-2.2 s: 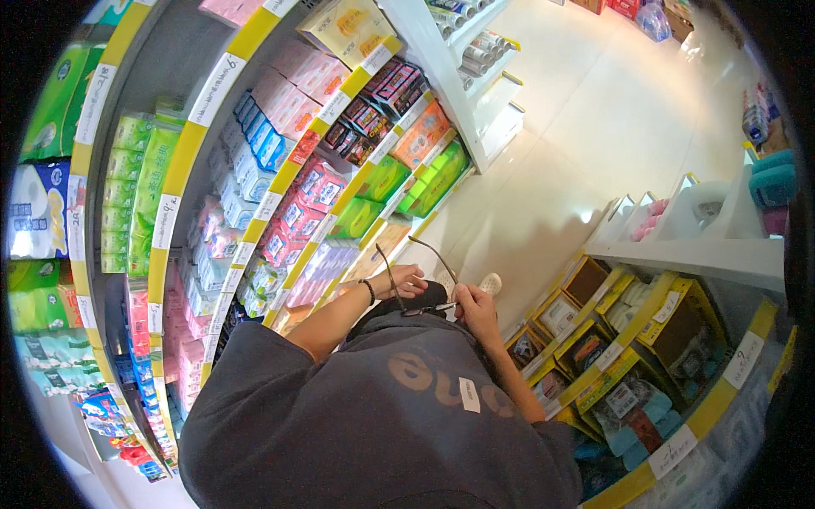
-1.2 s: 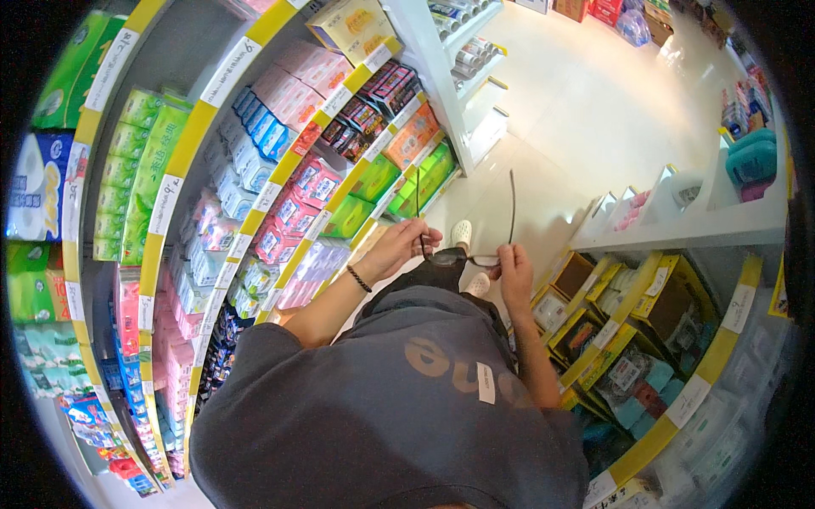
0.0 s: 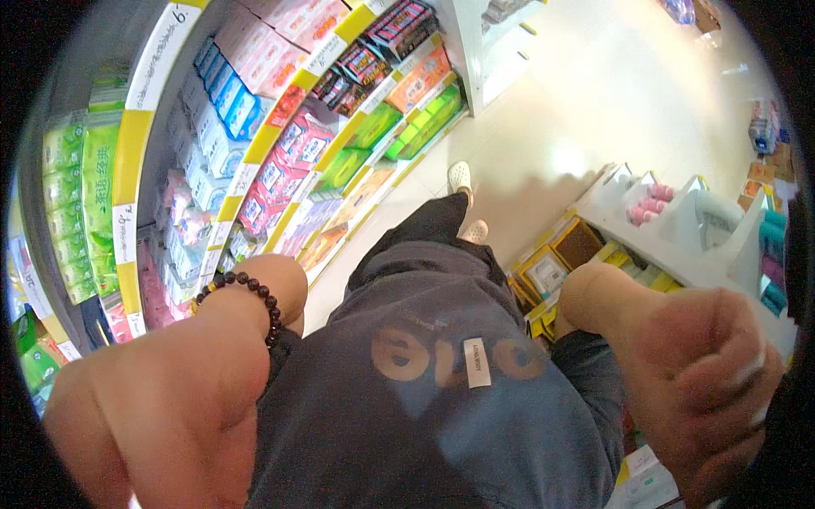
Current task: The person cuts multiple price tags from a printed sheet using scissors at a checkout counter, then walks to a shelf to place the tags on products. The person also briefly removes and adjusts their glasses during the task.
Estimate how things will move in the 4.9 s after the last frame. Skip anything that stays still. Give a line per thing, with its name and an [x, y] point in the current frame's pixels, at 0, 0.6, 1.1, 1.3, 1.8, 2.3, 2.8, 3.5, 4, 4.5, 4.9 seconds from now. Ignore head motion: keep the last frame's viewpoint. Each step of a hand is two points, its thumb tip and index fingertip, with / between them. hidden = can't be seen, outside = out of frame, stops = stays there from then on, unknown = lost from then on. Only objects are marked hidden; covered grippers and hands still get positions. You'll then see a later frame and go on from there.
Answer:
black packet with yellow lettering: [363, 64] [363, 64] [363, 64] [363, 64] [363, 64] [363, 64] [384, 62] [390, 95] [396, 132] [506, 163] [579, 70]
black packet with pink edges: [401, 28] [401, 28] [401, 28] [401, 28] [401, 28] [401, 28] [413, 28] [410, 43] [407, 60] [584, 133] [647, 81]
white price tag marked 9.8: hidden hidden hidden hidden hidden hidden hidden hidden hidden [553, 134] [617, 79]
right hand: [726, 440]/[705, 417] [427, 73]/[414, 59] [423, 71]/[416, 67] [418, 67]/[412, 62] [425, 95]/[419, 90] [421, 90]/[412, 86] [407, 54]/[393, 37] [391, 47]/[380, 31] [436, 91]/[435, 87] [558, 120]/[554, 120] [623, 77]/[619, 79]

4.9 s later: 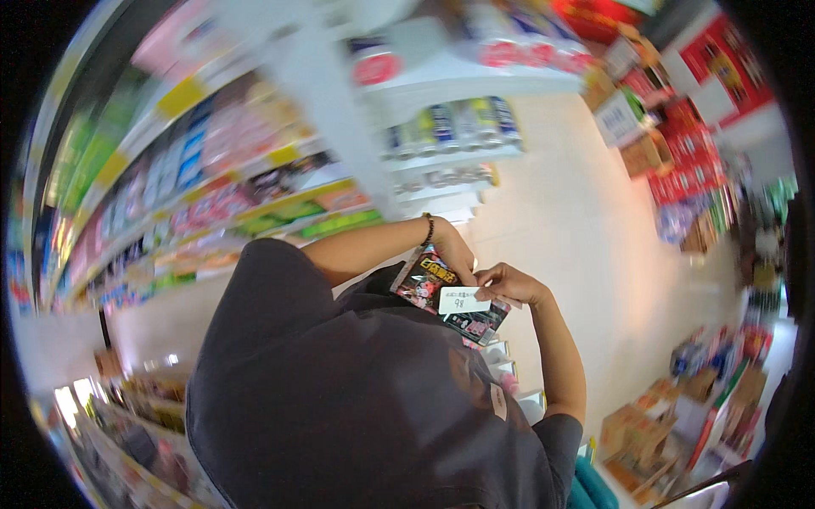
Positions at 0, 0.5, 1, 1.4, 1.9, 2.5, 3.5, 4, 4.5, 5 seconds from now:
black packet with yellow lettering: [427, 280] [522, 254] [605, 207] [595, 128] [556, 44] outside outside outside outside outside
black packet with pink edges: [479, 319] [558, 301] [633, 233] [624, 141] [583, 51] outside outside outside outside outside
white price tag marked 9.8: [463, 300] [597, 259] [652, 202] [622, 114] [576, 37] outside outside outside outside outside
white price tag marked 17: hidden hidden hidden [652, 129] [605, 45] outside outside outside outside outside
left hand: [473, 290]/[457, 288] [559, 272]/[562, 279] [625, 209]/[625, 219] [610, 125]/[613, 131] [566, 40]/[569, 47] outside outside outside outside outside
right hand: [479, 298]/[476, 297] [611, 268]/[600, 274] [662, 208]/[655, 211] [632, 112]/[627, 118] [583, 34]/[580, 40] outside outside outside outside outside

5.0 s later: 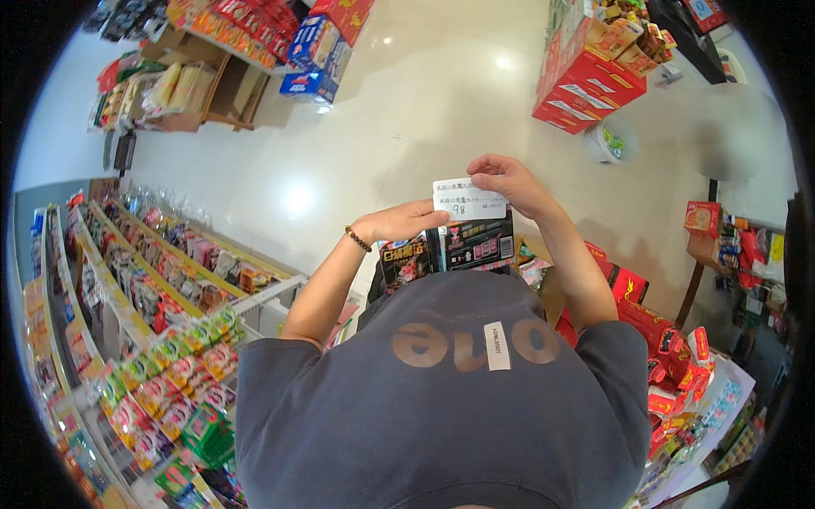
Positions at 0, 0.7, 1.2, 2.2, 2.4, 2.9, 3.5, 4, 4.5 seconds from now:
black packet with yellow lettering: [405, 260] [537, 90] [661, 117] [768, 162] [769, 154] hidden hidden hidden hidden
black packet with pink edges: [479, 242] [595, 128] [685, 171] [775, 199] [777, 188] hidden hidden hidden hidden
white price tag marked 9.8: [470, 206] [599, 109] [690, 163] [779, 201] [781, 189] hidden hidden hidden hidden
white price tag marked 17: [465, 187] [611, 96] [703, 162] hidden hidden hidden hidden hidden hidden
left hand: [447, 216]/[454, 210] [591, 92]/[584, 108] [691, 148]/[680, 160] [776, 183]/[772, 191] [777, 171]/[773, 178] unknown
right hand: [474, 180]/[470, 175] [622, 120]/[611, 119] [701, 184]/[694, 182] [783, 217]/[780, 215] [786, 203]/[783, 201] unknown

